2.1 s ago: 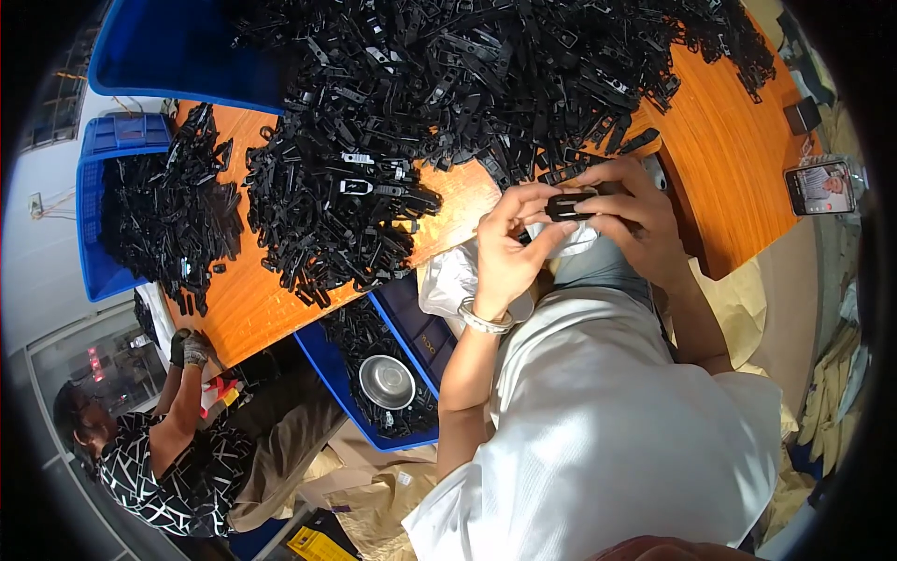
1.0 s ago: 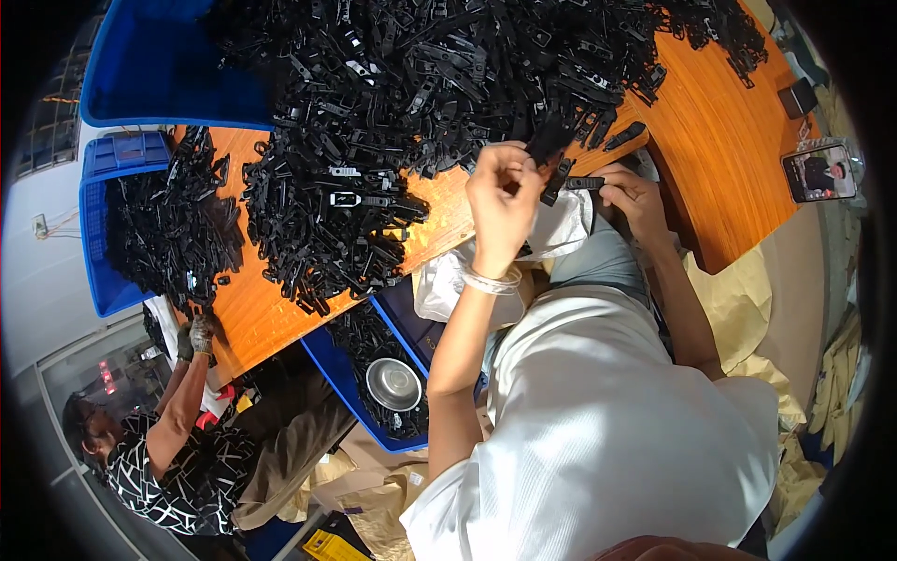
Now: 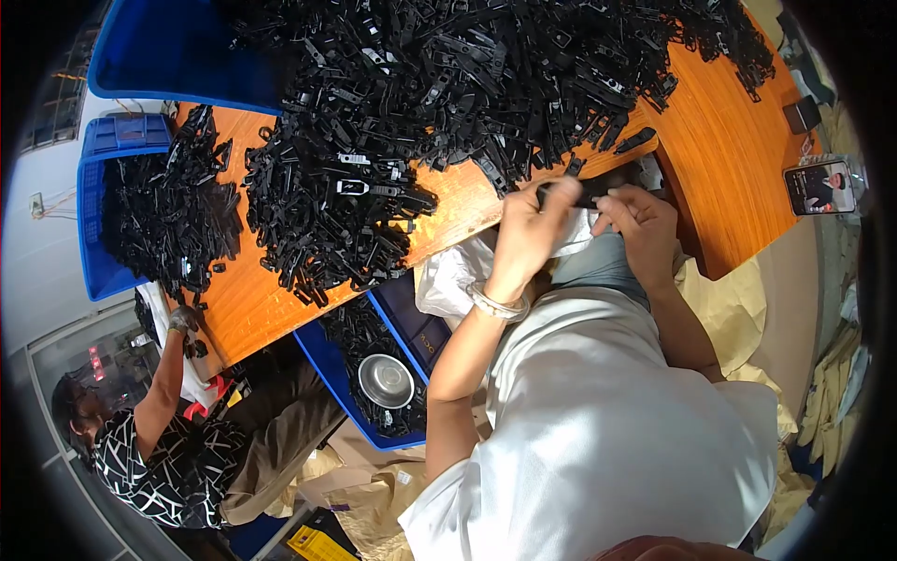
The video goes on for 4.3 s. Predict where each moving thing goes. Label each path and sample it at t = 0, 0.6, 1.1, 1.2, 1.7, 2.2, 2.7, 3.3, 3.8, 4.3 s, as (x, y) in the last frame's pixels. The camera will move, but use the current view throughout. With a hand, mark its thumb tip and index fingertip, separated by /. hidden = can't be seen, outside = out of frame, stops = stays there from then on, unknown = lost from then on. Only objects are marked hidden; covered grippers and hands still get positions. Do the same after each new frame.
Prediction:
black plastic buckle frame: (589, 201) (617, 196) (565, 212) (572, 203) (567, 190) (571, 208) (569, 217) (553, 232) (360, 186) hidden
black plastic lever: (563, 194) (612, 194) (560, 214) (566, 205) (564, 191) (567, 211) (565, 220) (550, 235) (360, 186) hidden
long black buckle base: hidden hidden hidden hidden (501, 148) (563, 193) (560, 204) (549, 226) (360, 183) hidden
left hand: (576, 189)/(578, 207) (612, 161)/(597, 177) (575, 106)/(562, 104) (575, 108)/(557, 106) (486, 148)/(489, 139) (544, 206)/(550, 182) (550, 238)/(545, 181) (556, 250)/(545, 215) (382, 187)/(378, 183) (364, 183)/(354, 190)
right hand: (601, 202)/(599, 203) (630, 196)/(620, 190) (577, 213)/(573, 203) (576, 207)/(572, 198) (588, 183)/(576, 178) (596, 206)/(592, 202) (589, 213)/(586, 208) (581, 228)/(568, 199) (554, 238)/(543, 227) (606, 177)/(603, 170)

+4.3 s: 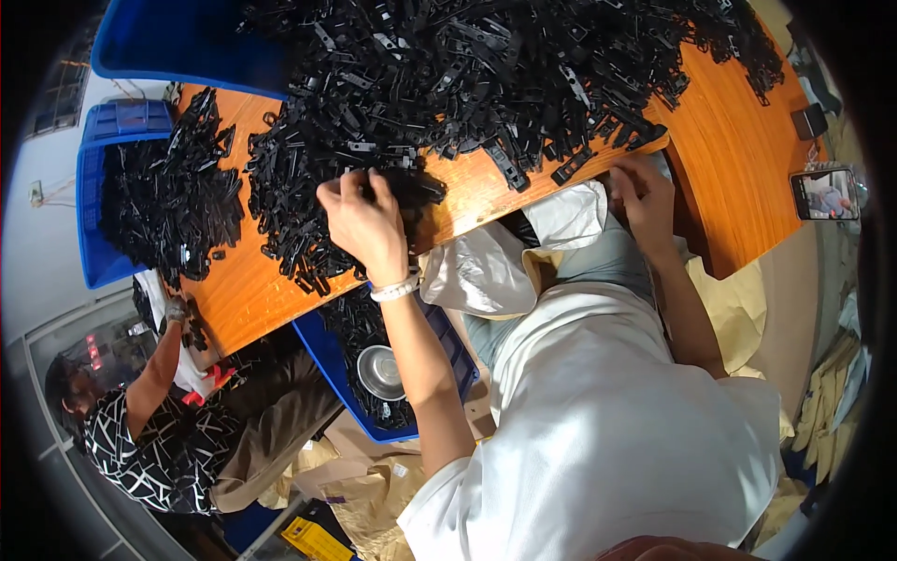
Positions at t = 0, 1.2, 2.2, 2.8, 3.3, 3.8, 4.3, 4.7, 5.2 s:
black plastic buckle frame: hidden (551, 201) (617, 191) (579, 183) (605, 187) (602, 187) (577, 197) (575, 201) (592, 196)
black plastic lever: hidden hidden hidden hidden hidden (571, 181) (563, 198) (566, 201) (587, 197)
left hand: (370, 171)/(360, 178) (549, 221)/(520, 169) (564, 184)/(556, 180) (558, 200)/(556, 194) (586, 173)/(577, 169) (561, 186)/(557, 188) (580, 197)/(581, 207) (587, 208)/(585, 215) (586, 126)/(583, 120)
right hand: (615, 173)/(612, 166) (584, 185)/(579, 179) (633, 191)/(628, 186) (600, 187)/(594, 190) (619, 185)/(612, 185) (620, 189)/(614, 183) (601, 206)/(596, 203) (598, 207)/(588, 192) (611, 192)/(604, 187)

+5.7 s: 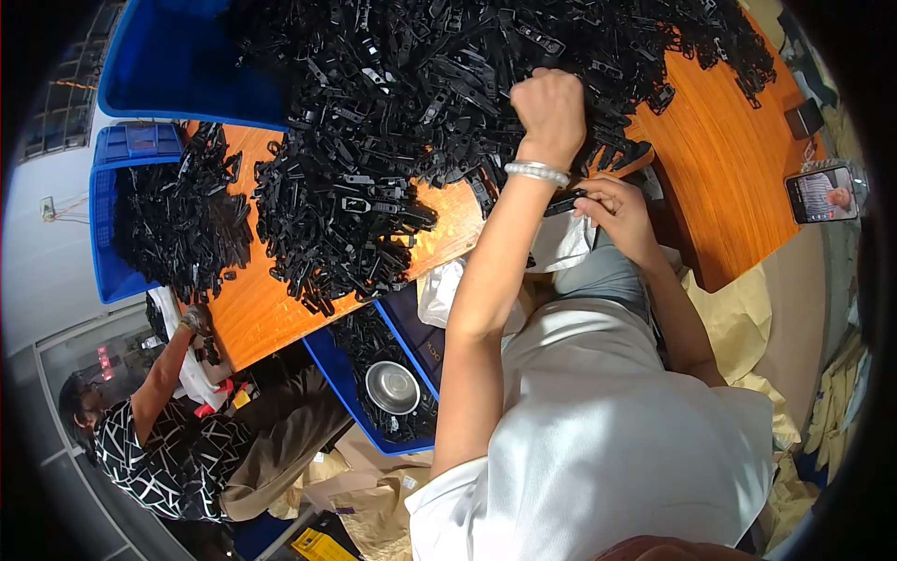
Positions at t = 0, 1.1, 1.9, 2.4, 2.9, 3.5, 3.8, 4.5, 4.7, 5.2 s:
black plastic buckle frame: (566, 201) (573, 204) (535, 240) (383, 196) hidden hidden hidden hidden hidden hidden
black plastic lever: (562, 202) (567, 206) (531, 243) (383, 196) hidden hidden hidden hidden hidden hidden
long black buckle base: hidden (513, 162) (532, 234) (383, 193) hidden hidden hidden hidden hidden hidden
black plastic buckle frame: hidden hidden hidden hidden hidden (438, 192) (441, 199) (520, 220) (522, 216) (543, 225)
small black plastic clip: hidden hidden hidden hidden hidden (668, 98) (672, 111) (678, 116) (686, 117) (570, 208)
left hand: (561, 89)/(558, 93) (513, 186)/(506, 148) (533, 258)/(523, 227) (397, 211)/(395, 192) (358, 183)/(349, 177) (452, 196)/(434, 196) (460, 205)/(440, 204) (507, 209)/(513, 196) (507, 204)/(518, 192) (525, 200)/(559, 205)
right hand: (581, 202)/(576, 189) (594, 204)/(586, 184) (567, 238)/(547, 207) (549, 249)/(530, 238) (580, 222)/(571, 217) (667, 102)/(685, 83) (679, 117)/(689, 107) (693, 109)/(686, 110) (701, 113)/(699, 111) (602, 203)/(591, 198)

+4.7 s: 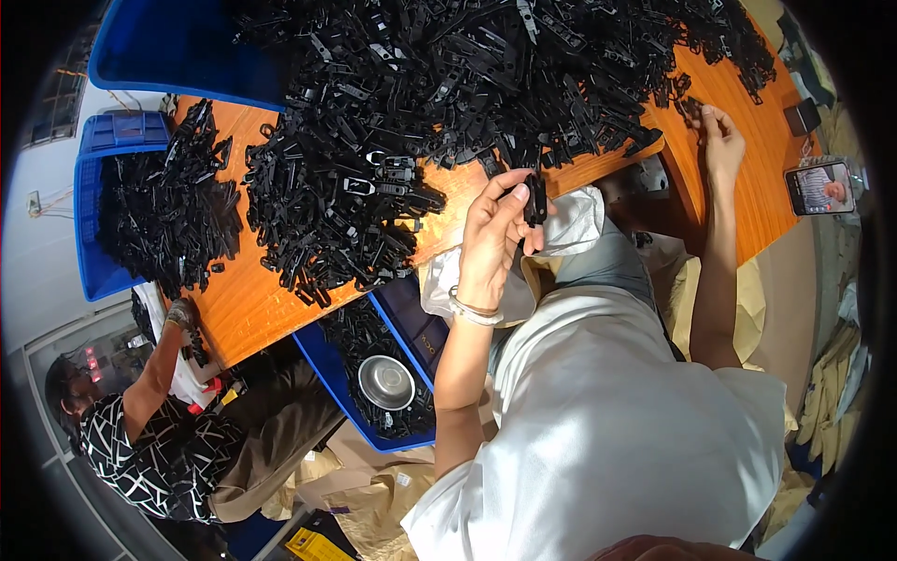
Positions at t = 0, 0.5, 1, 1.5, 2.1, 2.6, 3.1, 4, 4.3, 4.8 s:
black plastic buckle frame: (535, 199) (559, 207) (568, 225) (570, 226) (599, 201) (553, 206) (550, 213) (565, 187) (551, 209) (536, 199)
small black plastic clip: (690, 109) (587, 191) (580, 214) (582, 217) (607, 199) (562, 202) (558, 209) hidden hidden hidden
black plastic lever: (493, 167) (493, 167) (493, 167) (493, 167) (494, 179) (517, 206) (536, 221) (557, 187) (544, 210) (530, 200)
left hand: (521, 186)/(531, 174) (540, 182)/(574, 188) (562, 195)/(581, 217) (565, 199)/(580, 220) (518, 191)/(491, 195) (519, 220)/(500, 207) (541, 235)/(528, 212) (530, 143)/(526, 143) (491, 35)/(497, 29) (433, 52)/(425, 49)
right hand: (705, 106)/(702, 104) (618, 186)/(607, 181) (596, 228)/(584, 227) (599, 233)/(587, 227) (622, 204)/(612, 200) (577, 196)/(570, 201) (573, 205)/(571, 211) (591, 193)/(582, 195) (576, 207)/(570, 208) (557, 198)/(551, 196)

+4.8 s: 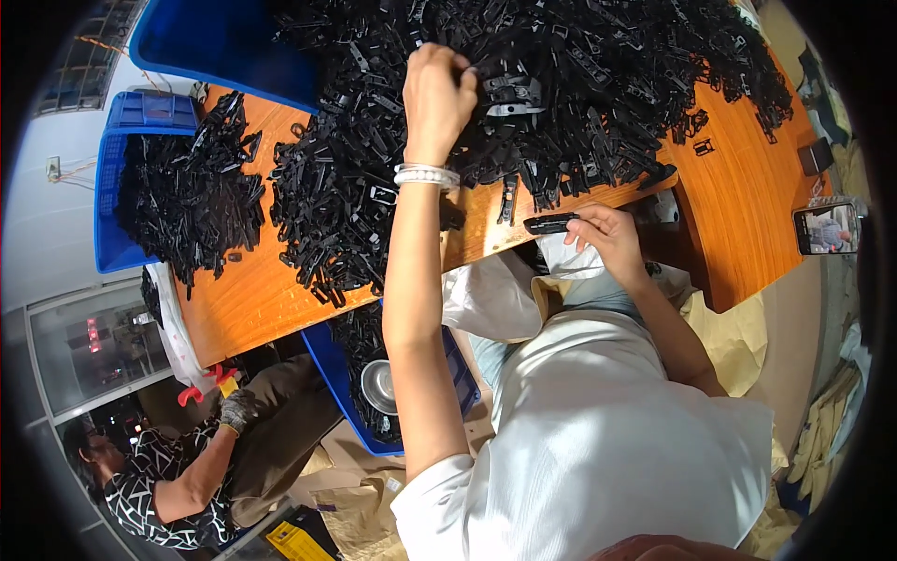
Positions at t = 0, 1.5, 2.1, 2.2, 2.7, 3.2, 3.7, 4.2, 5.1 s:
black plastic buckle frame: (552, 223) (554, 236) (411, 185) hidden hidden hidden hidden hidden hidden
black plastic lever: (547, 224) (545, 240) (409, 187) hidden hidden hidden hidden hidden hidden
long black buckle base: (469, 73) (546, 226) (411, 183) hidden hidden hidden hidden hidden hidden
small black plastic clip: (704, 146) (704, 146) (704, 146) (704, 146) (704, 147) (583, 224) (588, 225) (678, 202) (635, 208)
black plastic buckle frame: hidden hidden hidden hidden (425, 174) (573, 216) (578, 221) (670, 199) (625, 208)
left hand: (467, 73)/(460, 70) (556, 253)/(548, 217) (423, 196)/(427, 185) (413, 186)/(419, 175) (431, 180)/(416, 159) (574, 233)/(568, 222) (583, 238)/(568, 201) (637, 180)/(638, 172) (591, 219)/(600, 213)
right hand: (572, 224)/(567, 222) (578, 239)/(575, 204) (569, 252)/(559, 241) (573, 254)/(563, 245) (715, 154)/(714, 145) (603, 231)/(600, 217) (601, 233)/(593, 220) (687, 208)/(680, 203) (651, 206)/(640, 208)

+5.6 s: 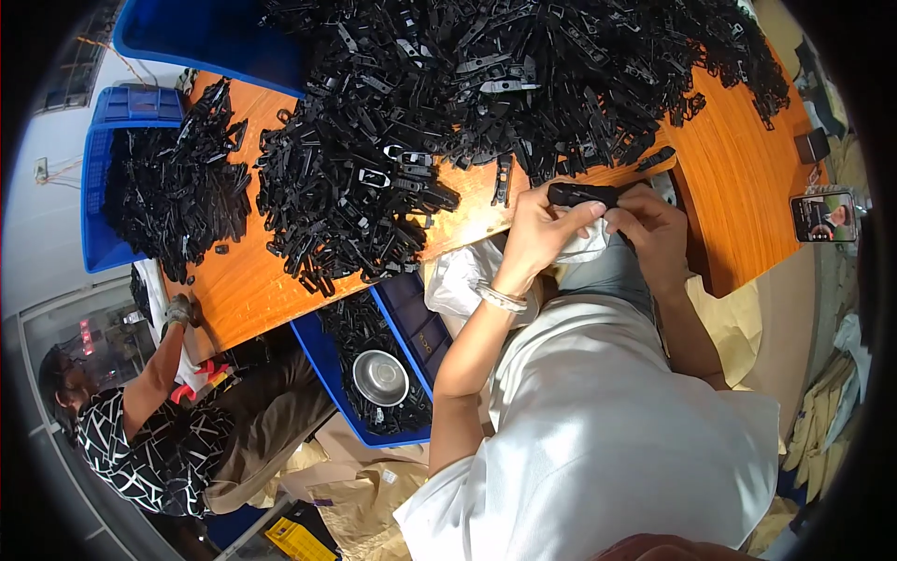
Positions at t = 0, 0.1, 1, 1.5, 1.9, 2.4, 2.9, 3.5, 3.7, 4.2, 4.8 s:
black plastic buckle frame: (590, 196) (586, 198) (592, 197) (596, 208) (588, 205) (594, 213) (568, 220) (557, 207) (556, 205) (568, 194) (560, 211)
black plastic lever: (575, 195) (569, 197) (577, 194) (588, 206) (576, 202) (584, 211) (559, 222) (549, 208) (549, 207) (561, 197) (552, 213)
long black buckle base: hidden hidden hidden hidden hidden hidden hidden (439, 20) (434, 41) (556, 176) (546, 195)
left hand: (595, 208)/(594, 203) (593, 207)/(591, 205) (606, 210)/(605, 211) (561, 175)/(594, 212) (579, 198)/(580, 226) (486, 42)/(471, 42) (491, 33)/(477, 37) (428, 30)/(428, 29) (426, 53)/(416, 48) (520, 212)/(544, 159) (557, 230)/(541, 183)
right hand: (613, 211)/(611, 205) (606, 210)/(604, 200) (608, 211)/(597, 189) (598, 223)/(599, 187) (595, 225)/(585, 191) (610, 225)/(595, 203) (581, 233)/(568, 212) (573, 214)/(556, 203) (576, 208)/(558, 192) (590, 194)/(575, 171) (584, 216)/(574, 181)

